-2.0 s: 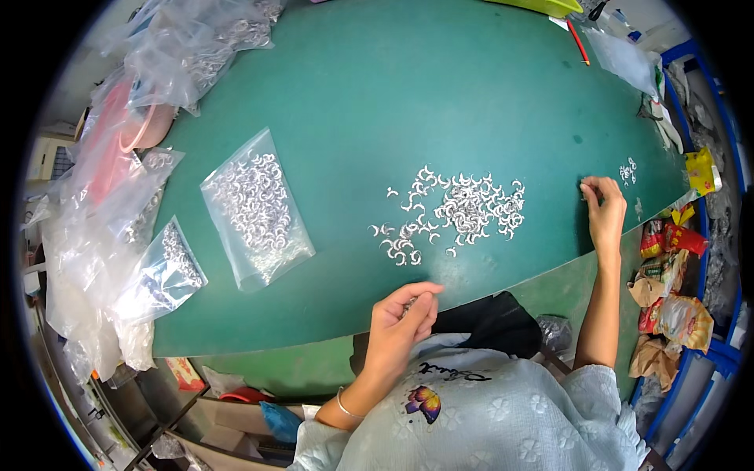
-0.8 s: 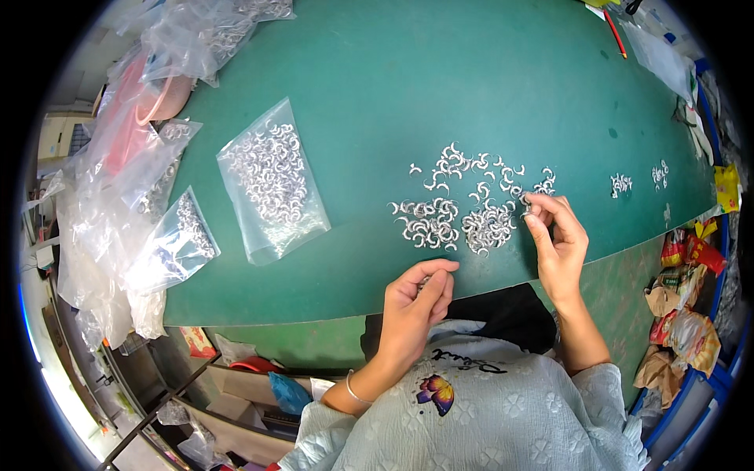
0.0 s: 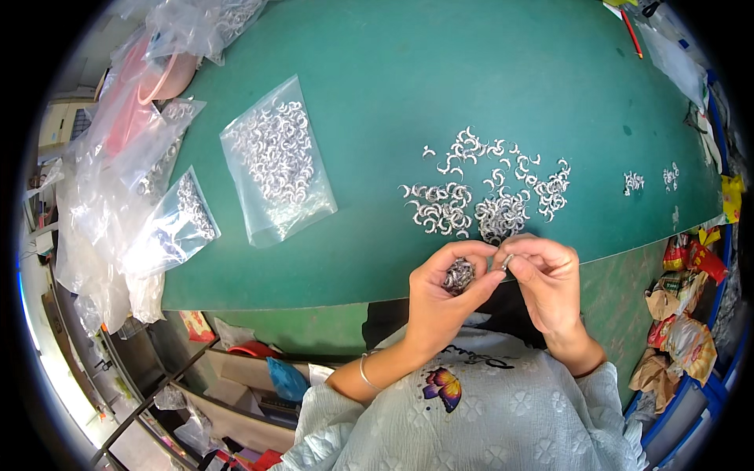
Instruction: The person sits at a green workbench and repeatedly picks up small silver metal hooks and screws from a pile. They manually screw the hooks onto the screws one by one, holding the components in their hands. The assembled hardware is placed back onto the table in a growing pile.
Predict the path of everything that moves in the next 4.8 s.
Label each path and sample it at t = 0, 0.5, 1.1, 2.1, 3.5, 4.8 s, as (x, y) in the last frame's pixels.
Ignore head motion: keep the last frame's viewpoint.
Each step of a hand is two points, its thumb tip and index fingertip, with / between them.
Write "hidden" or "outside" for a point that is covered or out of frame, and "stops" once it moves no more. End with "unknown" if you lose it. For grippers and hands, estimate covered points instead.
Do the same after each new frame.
small curved silver hook: (507, 261) (504, 271) (474, 288) hidden hidden hidden
small curved silver hook: hidden hidden hidden (548, 193) (506, 251) (506, 268)
left hand: (499, 275)/(493, 251) (497, 278)/(498, 261) (467, 284)/(470, 283) (477, 267)/(492, 267) (497, 263)/(499, 246) (493, 276)/(495, 270)
right hand: (511, 262)/(505, 248) (505, 276)/(507, 261) (502, 241)/(510, 217) (555, 199)/(555, 188) (515, 256)/(513, 241) (516, 271)/(511, 260)

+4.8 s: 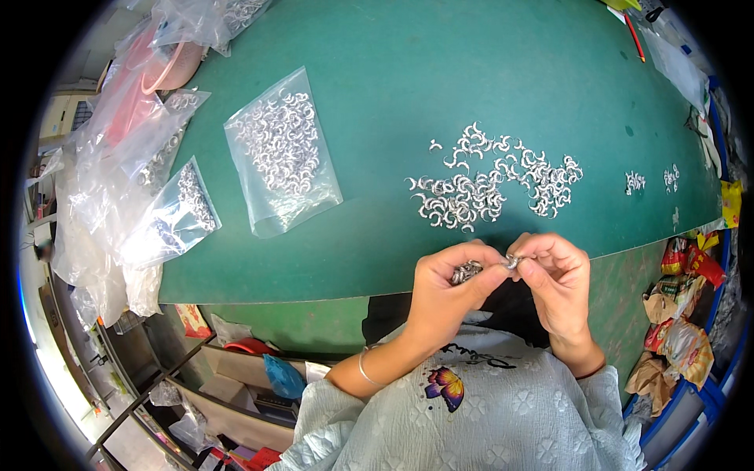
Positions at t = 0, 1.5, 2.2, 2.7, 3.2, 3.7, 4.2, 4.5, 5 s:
handful of small silver hooks: (465, 272) (472, 277) (460, 265) (466, 274) (461, 279) (444, 266) stops
small curved silver hook: hidden hidden (498, 253) (507, 269) (506, 273) (652, 187) hidden hidden hidden
left hand: (499, 269)/(501, 264) (478, 266)/(483, 274) (487, 260)/(494, 253) (496, 275)/(502, 266) (496, 280)/(501, 267) (471, 259)/(474, 249) (469, 261)/(475, 254) (475, 264)/(482, 258) (471, 260)/(480, 252)
right hand: (521, 265)/(517, 254) (505, 210)/(512, 188) (503, 263)/(502, 252) (506, 272)/(519, 257) (505, 275)/(515, 265) (656, 192)/(654, 191) (587, 206)/(592, 197) (509, 211)/(515, 203) (513, 210)/(518, 204)

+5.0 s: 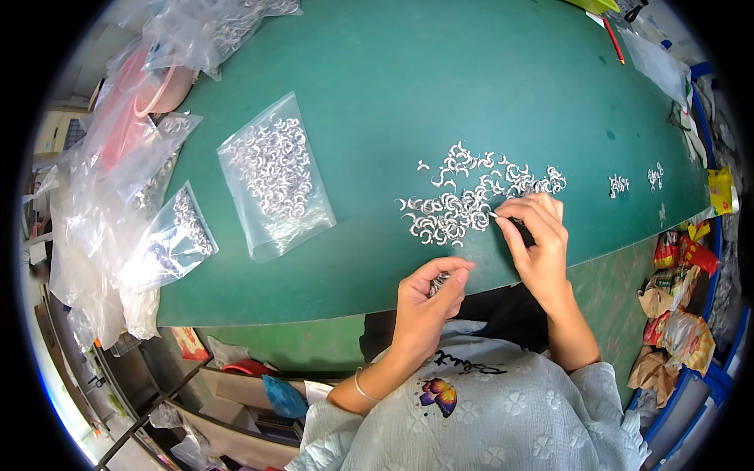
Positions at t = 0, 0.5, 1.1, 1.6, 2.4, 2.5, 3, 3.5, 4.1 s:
handful of small silver hooks: (438, 283) (451, 269) (454, 279) (459, 282) (447, 291) (447, 293) (443, 285) (439, 277) (442, 285)
small curved silver hook: (492, 214) (485, 253) (495, 266) (497, 272) hidden hidden hidden hidden hidden
small curved silver hook: hidden hidden hidden hidden hidden (484, 220) (490, 218) (505, 242) (486, 261)
left hand: (462, 273)/(470, 265) (481, 262)/(482, 248) (487, 272)/(487, 261) (491, 277)/(489, 268) (448, 256)/(471, 260) (451, 257)/(472, 258) (453, 260)/(470, 255) (466, 270)/(471, 259) (482, 269)/(475, 260)
right hand: (501, 222)/(504, 216) (496, 261)/(497, 254) (504, 270)/(510, 254) (505, 276)/(504, 256) (490, 230)/(494, 217) (489, 227)/(496, 215) (494, 221)/(498, 215) (515, 237)/(500, 232) (497, 257)/(483, 252)

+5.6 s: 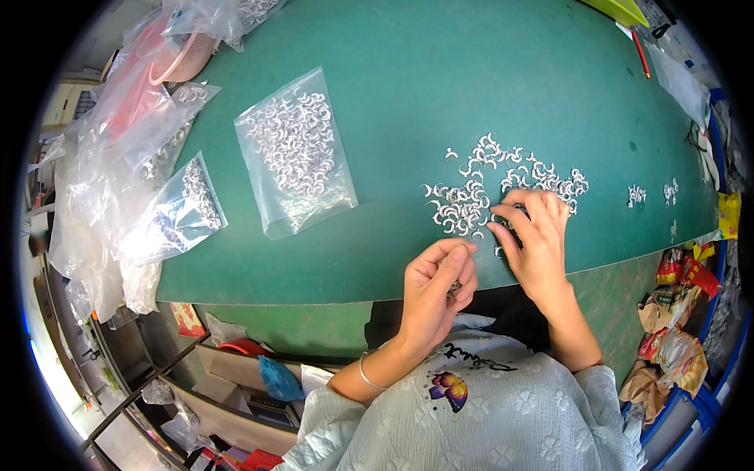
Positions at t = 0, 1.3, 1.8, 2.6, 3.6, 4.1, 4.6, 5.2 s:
handful of small silver hooks: (454, 287) (452, 277) (452, 280) (448, 283) (447, 287) (455, 290) (440, 302) (434, 271)
small curved silver hook: (478, 234) (478, 234) (476, 237) (484, 263) (490, 277) hidden hidden hidden
left hand: (461, 251)/(476, 247) (485, 269)/(484, 255) (458, 265)/(459, 269) (477, 272)/(482, 254) (485, 285)/(483, 274) (461, 282)/(467, 282) (448, 268)/(468, 274) (457, 259)/(466, 251)
right hand: (498, 227)/(503, 210) (498, 262)/(492, 260) (488, 247)/(493, 232) (490, 260)/(490, 254) (492, 279)/(494, 269) (475, 226)/(480, 202) (492, 211)/(496, 199) (483, 254)/(486, 238)

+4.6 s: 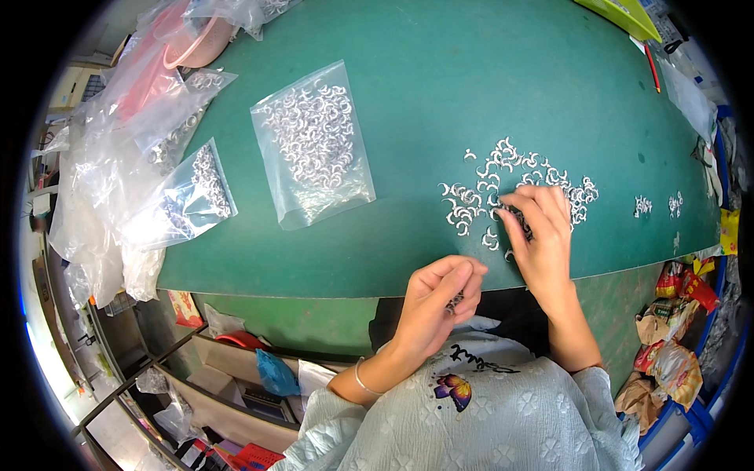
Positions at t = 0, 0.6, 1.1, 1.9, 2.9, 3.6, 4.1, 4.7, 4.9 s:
handful of small silver hooks: (454, 300) (447, 269) (458, 279) (463, 270) hidden (455, 279) (458, 280) (451, 279) (450, 279)
small curved silver hook: hidden (492, 246) (498, 269) hidden hidden hidden hidden hidden hidden
small curved silver hook: hidden hidden hidden hidden (490, 211) (498, 266) (496, 270) hidden hidden
left hand: (464, 266)/(482, 273) (472, 258)/(480, 251) (490, 274)/(491, 265) (479, 272)/(484, 275) (473, 260)/(488, 263) (484, 272)/(488, 264) (486, 275)/(485, 272) (461, 268)/(467, 264) (460, 267)/(466, 262)
right hand: (506, 213)/(512, 201) (497, 254)/(501, 239) (500, 275)/(504, 260) (505, 252)/(506, 237) (494, 219)/(499, 204) (499, 270)/(501, 256) (496, 270)/(498, 273) (486, 218)/(480, 206) (495, 216)/(492, 206)

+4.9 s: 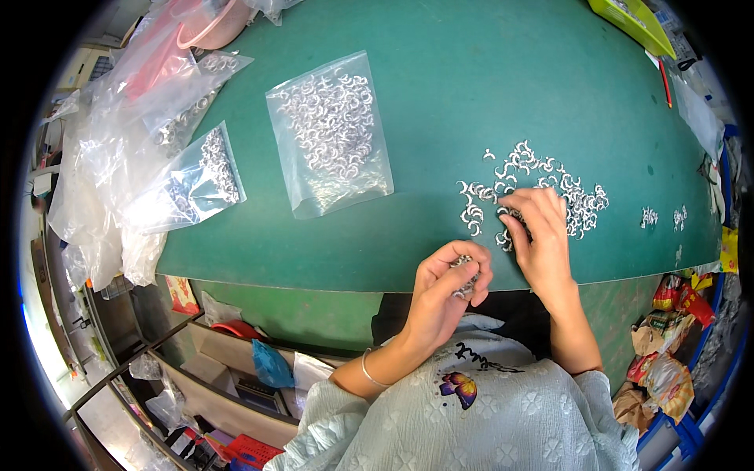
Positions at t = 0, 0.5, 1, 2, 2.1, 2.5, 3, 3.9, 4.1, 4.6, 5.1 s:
handful of small silver hooks: (464, 277) (458, 264) (470, 274) (473, 274) (476, 279) (469, 275) (462, 267) (460, 266) (461, 267) (458, 262) (455, 262)
small curved silver hook: (502, 211) (503, 236) (509, 262) (505, 269) hidden hidden hidden hidden hidden hidden hidden
small curved silver hook: hidden hidden hidden hidden hidden hidden hidden hidden hidden (485, 195) (494, 237)
left hand: (474, 265)/(481, 261) (489, 261)/(487, 243) (501, 271)/(499, 261) (495, 273)/(497, 270) (488, 271)/(493, 270) (479, 264)/(488, 263) (484, 263)/(494, 257) (493, 264)/(488, 244) (490, 261)/(485, 249) (472, 255)/(478, 248) (483, 254)/(483, 243)
right hand: (508, 217)/(507, 207) (509, 236)/(513, 229) (512, 268)/(515, 256) (511, 267)/(517, 254) (516, 241)/(521, 224) (505, 209)/(506, 198) (497, 207)/(501, 197) (505, 253)/(495, 251) (502, 257)/(495, 252) (495, 202)/(496, 188) (504, 239)/(505, 228)

